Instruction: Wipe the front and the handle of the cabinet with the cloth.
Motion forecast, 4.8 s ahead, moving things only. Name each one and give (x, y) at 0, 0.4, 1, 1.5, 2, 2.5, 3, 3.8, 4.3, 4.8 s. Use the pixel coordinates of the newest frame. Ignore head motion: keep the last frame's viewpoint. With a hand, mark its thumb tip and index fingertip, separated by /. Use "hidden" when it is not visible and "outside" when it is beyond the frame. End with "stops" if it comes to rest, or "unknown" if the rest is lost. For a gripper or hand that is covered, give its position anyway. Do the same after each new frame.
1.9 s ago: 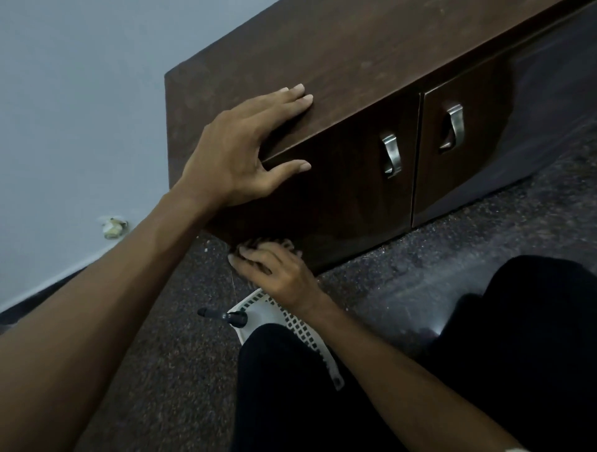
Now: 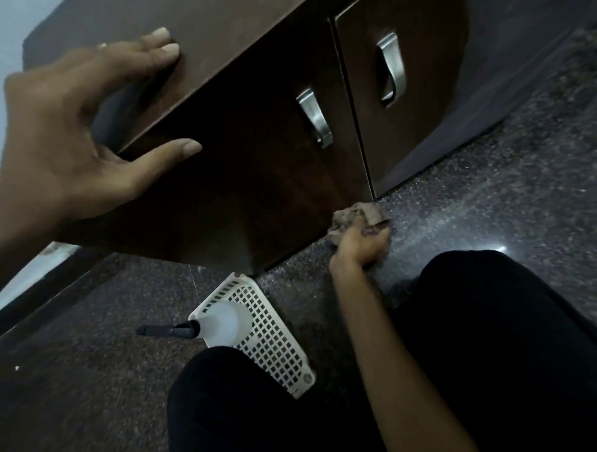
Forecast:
brown striped cloth: hidden hidden (386, 147) (457, 57) (366, 61) (413, 122) (388, 83) (418, 74) (447, 44) (455, 114)

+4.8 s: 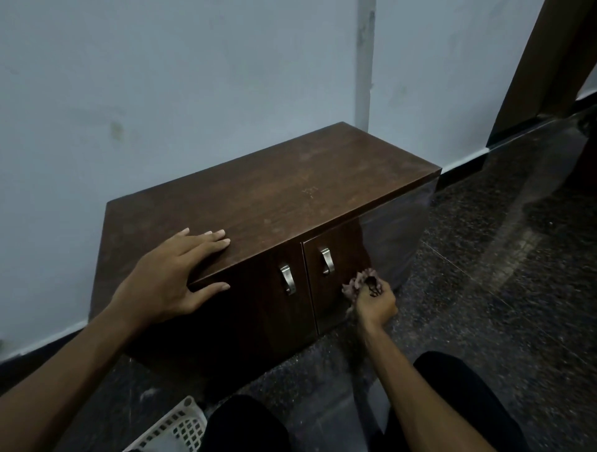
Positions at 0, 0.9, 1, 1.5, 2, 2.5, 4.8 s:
brown striped cloth: (362, 284) (394, 217) (390, 196) (429, 187) (405, 247) (376, 276) (396, 284)
right hand: (367, 283)/(371, 275) (396, 216)/(412, 209) (394, 198)/(417, 187) (430, 196)/(438, 184) (411, 251)/(418, 239) (375, 281)/(384, 268) (403, 288)/(409, 283)

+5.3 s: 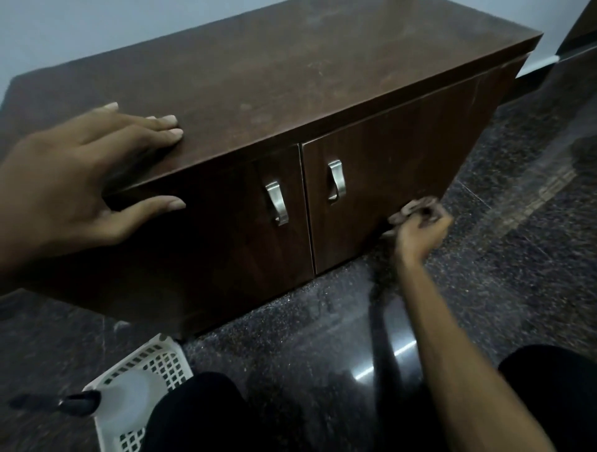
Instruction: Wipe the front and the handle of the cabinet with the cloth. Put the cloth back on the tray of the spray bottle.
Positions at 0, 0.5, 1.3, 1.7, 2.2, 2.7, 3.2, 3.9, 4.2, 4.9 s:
brown striped cloth: (370, 235) (303, 252) (224, 244) (183, 295) (200, 272) (224, 161) (397, 64) (244, 309) (202, 376) outside

